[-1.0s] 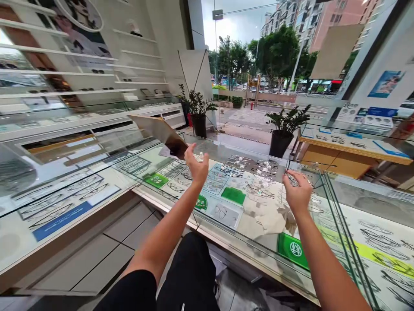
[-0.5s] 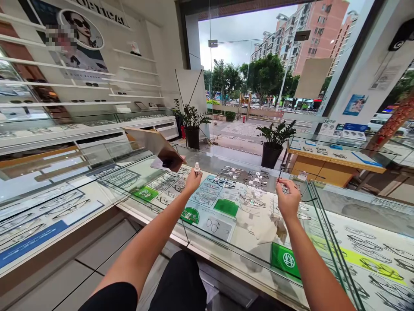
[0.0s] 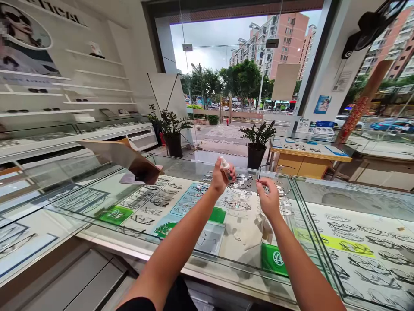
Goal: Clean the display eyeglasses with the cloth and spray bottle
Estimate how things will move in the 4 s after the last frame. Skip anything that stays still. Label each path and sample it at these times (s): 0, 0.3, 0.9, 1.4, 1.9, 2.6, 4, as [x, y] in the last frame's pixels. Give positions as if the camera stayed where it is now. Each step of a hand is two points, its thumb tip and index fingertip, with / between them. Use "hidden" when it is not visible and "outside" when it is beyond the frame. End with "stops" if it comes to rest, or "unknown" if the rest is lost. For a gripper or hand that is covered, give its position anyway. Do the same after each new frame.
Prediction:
small white spray bottle: [226, 168] [235, 177] [238, 179] [245, 185] [210, 187] [171, 190] [178, 191]
thin dark-framed eyeglasses: [263, 182] [257, 183] [250, 185] [260, 184] [264, 183] stops
left hand: [220, 157]/[230, 172] [232, 166]/[239, 180] [246, 176]/[242, 184] [255, 185]/[246, 190] unknown
right hand: [259, 184]/[256, 183] [256, 183]/[255, 184] [250, 186]/[250, 188] [260, 180]/[260, 182] [265, 178]/[265, 179] stops

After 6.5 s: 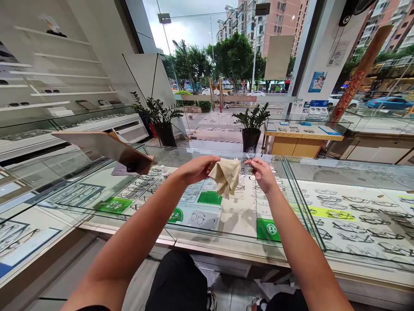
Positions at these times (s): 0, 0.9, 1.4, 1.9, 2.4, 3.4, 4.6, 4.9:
thin dark-framed eyeglasses: [249, 164] [241, 170] [241, 172] [240, 171] [239, 171] [243, 167] [238, 168] [239, 168]
right hand: [251, 161]/[251, 163] [239, 171]/[240, 174] [239, 172]/[240, 175] [239, 171]/[239, 174] [239, 172]/[239, 175] [242, 167]/[241, 170] [238, 170]/[238, 172] [238, 169]/[238, 171]

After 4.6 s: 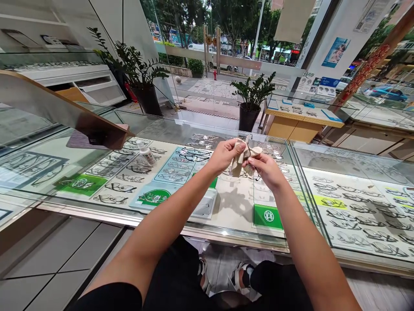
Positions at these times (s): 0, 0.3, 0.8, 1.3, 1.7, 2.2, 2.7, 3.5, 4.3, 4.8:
thin dark-framed eyeglasses: [248, 155] [249, 155] [249, 155] [249, 154] [259, 160] [252, 160] [252, 151] [249, 155] [254, 155] [249, 162]
beige cleaning cloth: [242, 159] [243, 158] [244, 158] [242, 158] [244, 173] [244, 183] [246, 177] [245, 177] [245, 175] [243, 164]
left hand: [248, 145]/[247, 153] [251, 154]/[250, 148] [249, 148]/[250, 148] [244, 138]/[247, 149] [247, 151]/[247, 163] [253, 162]/[247, 168] [254, 165]/[248, 165] [257, 162]/[249, 165] [253, 156]/[249, 163] [239, 139]/[243, 149]
right hand: [248, 158]/[246, 160] [249, 157]/[247, 158] [249, 156]/[247, 158] [252, 155]/[251, 158] [271, 167]/[270, 173] [265, 161]/[259, 162] [253, 151]/[254, 153] [252, 153]/[251, 155] [258, 150]/[257, 155] [253, 156]/[252, 159]

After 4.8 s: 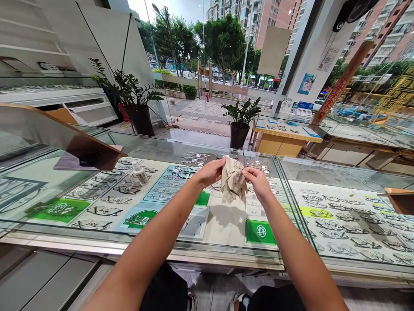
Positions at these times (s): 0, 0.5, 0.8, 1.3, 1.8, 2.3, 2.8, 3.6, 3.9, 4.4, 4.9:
thin dark-framed eyeglasses: [238, 177] [237, 179] [235, 178] [236, 178] [237, 179] [236, 180] [238, 185] [247, 183] [243, 192] [236, 191] [241, 167]
beige cleaning cloth: [233, 179] [233, 181] [231, 182] [233, 185] [235, 185] [233, 185] [234, 187] [232, 187] [230, 197] [224, 206] [229, 184]
left hand: [229, 157]/[233, 165] [233, 164]/[235, 173] [236, 174]/[234, 175] [239, 170]/[234, 173] [239, 166]/[236, 171] [240, 168]/[236, 170] [241, 174]/[238, 172] [233, 167]/[237, 176] [232, 180]/[232, 190] [232, 192]/[225, 194] [238, 171]/[240, 172]
right hand: [242, 171]/[241, 175] [238, 174]/[239, 178] [236, 177]/[239, 182] [237, 178]/[239, 182] [237, 178]/[238, 181] [238, 178]/[238, 181] [240, 177]/[240, 182] [260, 183]/[262, 188] [253, 196]/[259, 203] [244, 187]/[249, 192] [242, 160]/[242, 161]

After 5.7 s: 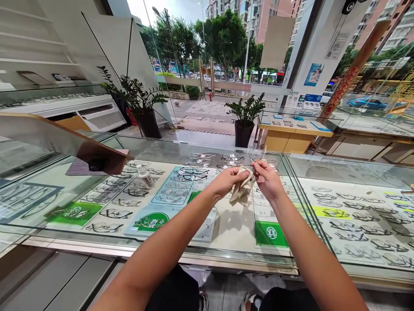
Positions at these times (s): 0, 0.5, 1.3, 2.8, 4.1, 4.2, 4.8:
thin dark-framed eyeglasses: [254, 166] [252, 169] [251, 167] [250, 166] [258, 164] [258, 163] [254, 179]
beige cleaning cloth: [241, 185] [243, 186] [243, 187] [240, 189] [156, 200] [155, 201] [154, 203]
left hand: [250, 174]/[250, 178] [255, 182]/[254, 177] [252, 172]/[247, 180] [250, 167]/[246, 179] [177, 185]/[165, 190] [183, 187]/[175, 181] [251, 185]/[246, 163]
right hand: [254, 164]/[253, 165] [253, 164]/[253, 165] [252, 166]/[250, 169] [250, 167]/[251, 171] [266, 166]/[263, 168] [265, 166]/[262, 169] [259, 175]/[258, 182]

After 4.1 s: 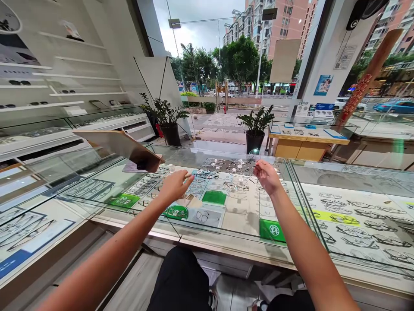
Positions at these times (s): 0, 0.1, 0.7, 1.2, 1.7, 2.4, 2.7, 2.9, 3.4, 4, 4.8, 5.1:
thin dark-framed eyeglasses: [254, 162] [253, 161] [249, 172] [255, 131] [252, 122] stops
left hand: [196, 177]/[187, 180] [200, 179]/[194, 175] [247, 176]/[244, 161] [247, 134]/[235, 119] [244, 128]/[232, 114] [245, 128]/[234, 115] [245, 128]/[234, 113] [245, 128]/[233, 112] [246, 128]/[230, 118] [248, 129]/[231, 117] [247, 128]/[227, 116] [246, 127]/[230, 118]
right hand: [258, 162]/[258, 165] [258, 162]/[257, 166] [252, 168]/[253, 175] [259, 142]/[271, 126] [255, 130]/[267, 116] [259, 130]/[270, 116] stops

